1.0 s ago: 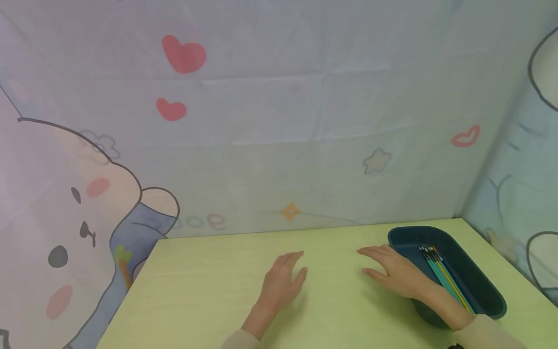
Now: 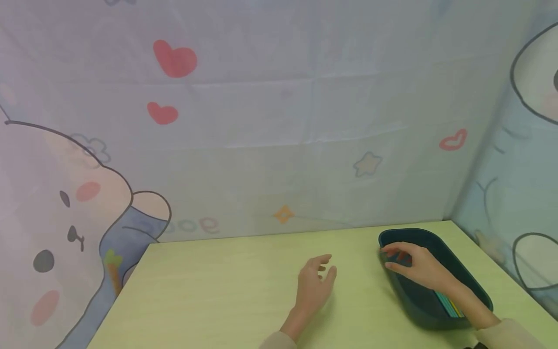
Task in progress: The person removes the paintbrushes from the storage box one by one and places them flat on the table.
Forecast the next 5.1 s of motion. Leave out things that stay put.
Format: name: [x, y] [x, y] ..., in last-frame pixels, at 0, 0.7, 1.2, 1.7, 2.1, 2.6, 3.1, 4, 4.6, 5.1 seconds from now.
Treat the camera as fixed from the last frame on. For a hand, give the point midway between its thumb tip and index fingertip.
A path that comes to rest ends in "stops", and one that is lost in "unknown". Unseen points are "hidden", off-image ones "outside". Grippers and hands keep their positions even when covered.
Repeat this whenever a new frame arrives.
dark blue storage box: [435, 278] [435, 278] [435, 278] [435, 278] [435, 278] [435, 278] [435, 276] [435, 277] [433, 277] [424, 280]
left hand: [328, 256] [347, 249] [357, 246] [362, 243] [366, 244] [371, 247] [375, 251] [380, 250] [377, 251] [369, 253]
right hand: [376, 253] [395, 244] [407, 240] [415, 239] [422, 239] [431, 240] [436, 244] [438, 244] [435, 245] [427, 247]

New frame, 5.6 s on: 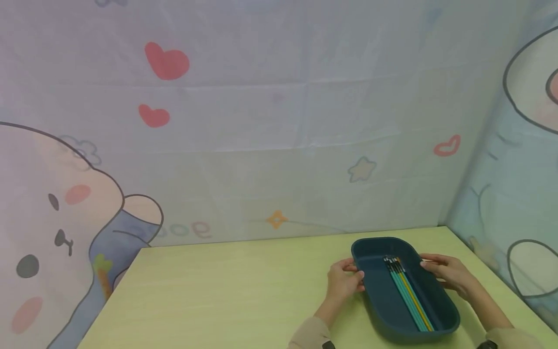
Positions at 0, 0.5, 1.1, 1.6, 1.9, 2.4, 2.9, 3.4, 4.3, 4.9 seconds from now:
dark blue storage box: [405, 288] [392, 286] [379, 285] [374, 286] stops
left hand: [352, 260] [342, 260] [330, 260] [325, 260] [325, 261] [325, 260] [324, 259] [322, 258] [334, 246] [344, 247]
right hand: [410, 253] [399, 252] [386, 251] [382, 252] stops

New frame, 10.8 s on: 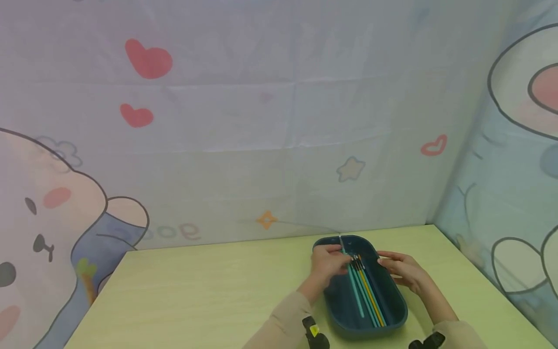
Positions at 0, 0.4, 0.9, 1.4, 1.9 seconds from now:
teal paintbrush: [351, 276] [347, 273] [339, 274] [331, 277] [324, 280]
left hand: [340, 248] [336, 246] [328, 246] [319, 249] [313, 252]

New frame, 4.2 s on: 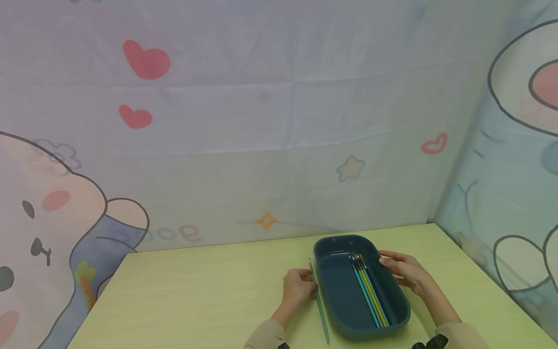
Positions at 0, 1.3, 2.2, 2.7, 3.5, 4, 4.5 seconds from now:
left hand: [310, 273] [308, 273] [306, 260] [310, 252] [323, 245] [332, 244] [341, 248]

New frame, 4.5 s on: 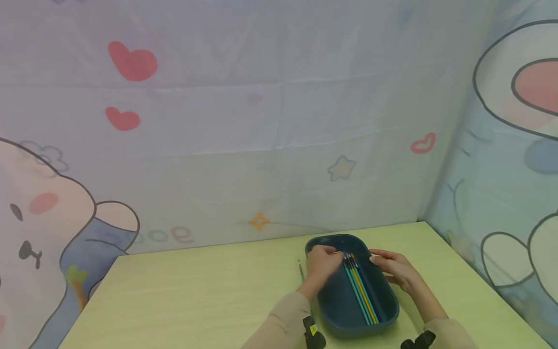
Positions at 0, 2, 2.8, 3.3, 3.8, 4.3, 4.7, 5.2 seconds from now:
left hand: [333, 247] [344, 271] [342, 273] [340, 273] [342, 273] [344, 263] [345, 261] [346, 258]

